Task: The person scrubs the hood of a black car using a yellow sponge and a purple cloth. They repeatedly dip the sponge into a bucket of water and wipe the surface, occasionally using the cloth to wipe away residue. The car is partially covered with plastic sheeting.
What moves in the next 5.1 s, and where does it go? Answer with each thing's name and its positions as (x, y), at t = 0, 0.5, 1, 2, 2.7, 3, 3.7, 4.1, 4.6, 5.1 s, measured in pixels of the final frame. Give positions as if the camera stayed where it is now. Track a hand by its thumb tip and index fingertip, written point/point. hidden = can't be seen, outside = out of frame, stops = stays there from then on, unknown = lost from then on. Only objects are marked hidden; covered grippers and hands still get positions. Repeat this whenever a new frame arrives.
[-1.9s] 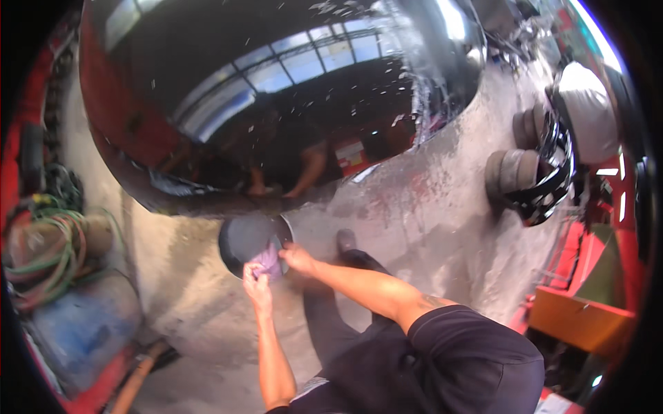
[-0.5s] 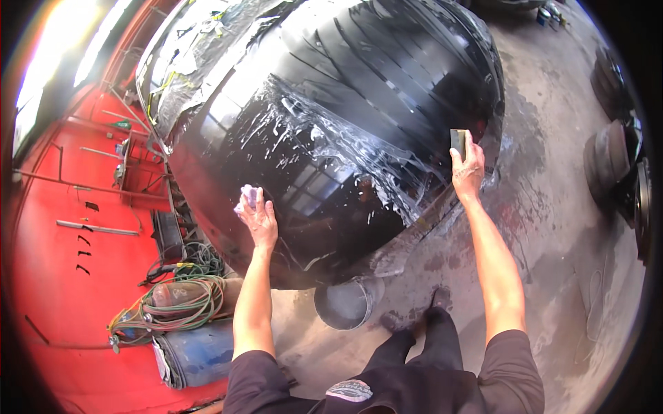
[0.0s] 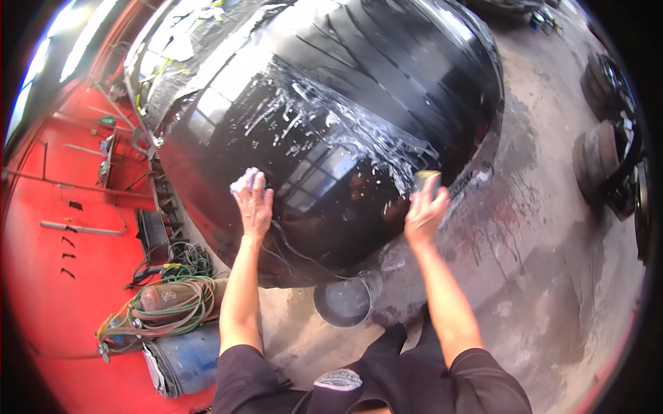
purple cloth: (250, 181) (248, 186) (245, 185) (243, 193) (245, 202) stops
yellow and gray sponge: (427, 182) (403, 199) (410, 202) (375, 186) (423, 102) (385, 162) (344, 201) (355, 223) (363, 207) (376, 170)
left hand: (270, 191)/(260, 174) (260, 192)/(253, 177) (258, 193)/(252, 178) (259, 201)/(255, 184) (261, 215)/(252, 200) (262, 210)/(253, 194) (259, 213)/(249, 197) stops
right hand: (421, 187)/(438, 169) (405, 201)/(422, 181) (411, 204)/(425, 184) (392, 195)/(392, 175) (417, 113)/(429, 94) (384, 172)/(392, 154) (365, 204)/(353, 186) (361, 228)/(353, 210) (376, 208)/(370, 189) (387, 174)/(379, 154)

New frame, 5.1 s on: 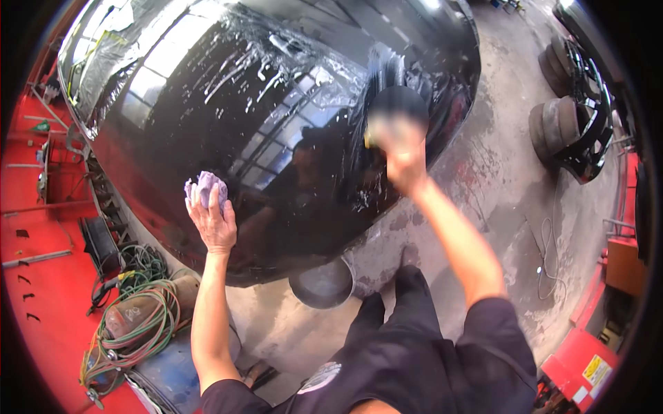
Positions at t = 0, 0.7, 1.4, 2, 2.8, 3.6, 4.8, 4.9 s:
purple cloth: (206, 190) (214, 181) (203, 192) (212, 184) (204, 191) (206, 197) (239, 190) (228, 200)
yellow and gray sponge: (373, 135) (366, 32) (374, 149) (373, 175) (372, 202) (326, 204) hidden hidden
left hand: (226, 202)/(215, 182) (234, 194)/(222, 174) (222, 204)/(211, 184) (230, 195)/(218, 176) (223, 197)/(212, 178) (221, 206)/(211, 191) (235, 188)/(224, 184) (213, 184)/(204, 177)
right hand: (384, 139)/(379, 116) (368, 45)/(366, 23) (381, 160)/(372, 142) (416, 97)/(418, 80) (370, 209)/(389, 191) (340, 206)/(318, 196) (250, 228)/(224, 225) (232, 220)/(207, 217)

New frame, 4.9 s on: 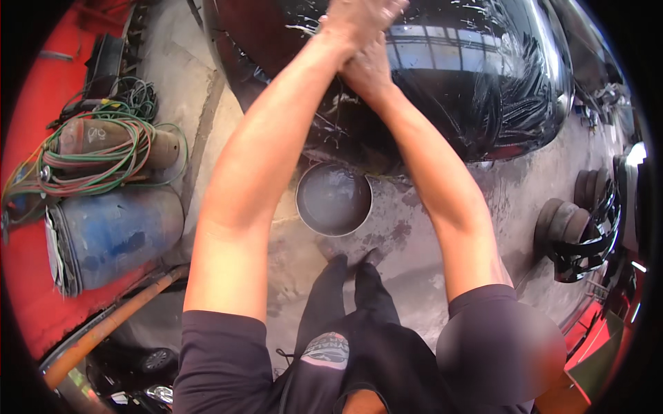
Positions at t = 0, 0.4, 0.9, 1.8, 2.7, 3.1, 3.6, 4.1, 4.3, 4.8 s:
purple cloth: (387, 33) (302, 38) (301, 48) hidden (283, 52) (291, 54) (294, 54) (291, 55) (285, 60) (285, 62)
yellow and gray sponge: hidden (348, 72) (331, 40) hidden (370, 101) (395, 118) (368, 86) (358, 71) (334, 53) (327, 48)
left hand: (393, 11)/(387, 0) (320, 56)/(310, 35) (310, 60)/(298, 37) (300, 69)/(289, 47) (300, 69)/(284, 47) (307, 71)/(294, 50) (314, 72)/(299, 50) (309, 71)/(294, 50) (307, 72)/(292, 51) (300, 74)/(285, 53)
right hand: (350, 58)/(337, 32) (374, 91)/(356, 64) (353, 71)/(327, 44) (385, 107)/(373, 86) (382, 121)/(372, 101) (402, 128)/(390, 108) (383, 96)/(368, 75) (374, 86)/(354, 64) (356, 70)/(337, 50) (354, 62)/(332, 39)

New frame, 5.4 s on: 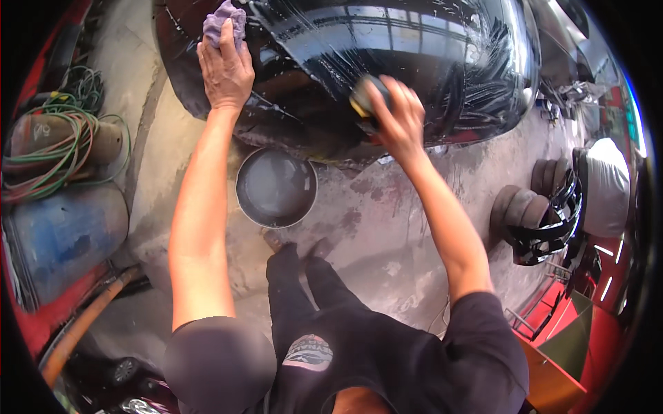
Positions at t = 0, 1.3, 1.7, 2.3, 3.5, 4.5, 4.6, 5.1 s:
purple cloth: (225, 26) (248, 19) (245, 19) (248, 20) outside outside stops
yellow and gray sponge: (369, 98) outside (299, 15) hidden (438, 106) (423, 180) (435, 178) (460, 196)
left hand: (248, 42)/(231, 19) (264, 43)/(249, 15) (261, 44)/(244, 16) (260, 42)/(247, 15) (351, 8)/outside (415, 262)/(404, 172) (438, 259)/(421, 177) (426, 217)/(443, 164)
right hand: (373, 103)/(363, 78) (318, 8)/outside (318, 34)/(293, 5) outside (462, 98)/(438, 81) (416, 206)/(464, 160) (424, 208)/(478, 156) (446, 233)/(497, 194)

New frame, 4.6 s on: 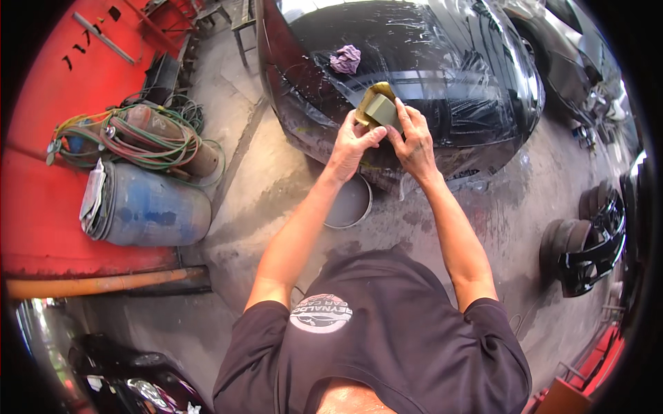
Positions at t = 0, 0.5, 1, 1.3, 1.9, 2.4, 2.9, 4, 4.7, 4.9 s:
purple cloth: (346, 59) (346, 59) (346, 59) (346, 59) (346, 59) (346, 59) (346, 59) (326, 67) (315, 72) (318, 71)
yellow and gray sponge: (377, 107) (404, 122) (396, 126) (386, 127) (348, 128) (395, 131) (439, 140) (391, 51) (412, 74) (435, 98)
left hand: (380, 126)/(374, 109) (391, 135)/(395, 114) (400, 152)/(404, 125) (388, 145)/(395, 132) (350, 145)/(339, 129) (397, 144)/(394, 134) (388, 83)/(375, 64) (337, 71)/(330, 59) (328, 73)/(320, 62) (330, 75)/(323, 62)
right hand: (387, 129)/(398, 100) (408, 146)/(415, 112) (406, 152)/(407, 120) (393, 151)/(387, 128) (356, 150)/(346, 128) (399, 140)/(390, 127) (434, 147)/(445, 131) (403, 66)/(393, 50) (425, 84)/(417, 67) (440, 104)/(434, 88)

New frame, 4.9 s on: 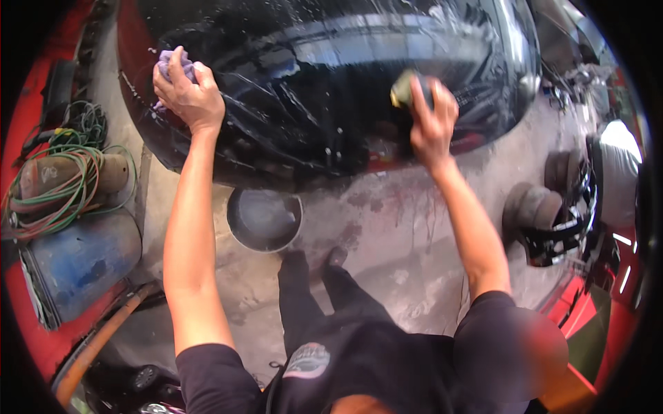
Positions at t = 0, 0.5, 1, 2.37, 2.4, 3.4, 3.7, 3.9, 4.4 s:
purple cloth: (174, 70) (176, 72) (171, 97) (171, 107) (171, 108) (169, 113) (162, 117) (166, 113) (166, 113)
yellow and gray sponge: (409, 91) (370, 85) (337, 73) (331, 115) (312, 98) (262, 95) (254, 109) (223, 70) (188, 54)
left hand: (203, 65)/(184, 47) (207, 60)/(180, 48) (212, 92)/(195, 72) (210, 103)/(191, 84) (210, 102)/(192, 83) (209, 104)/(181, 89) (200, 106)/(173, 93) (209, 104)/(181, 90) (204, 101)/(172, 89)
right hand: (418, 100)/(410, 74) (386, 98)/(368, 70) (356, 80)/(335, 55) (351, 120)/(322, 104) (333, 92)/(300, 76) (284, 91)/(247, 79) (274, 101)/(235, 89) (250, 78)/(215, 63) (221, 61)/(187, 51)

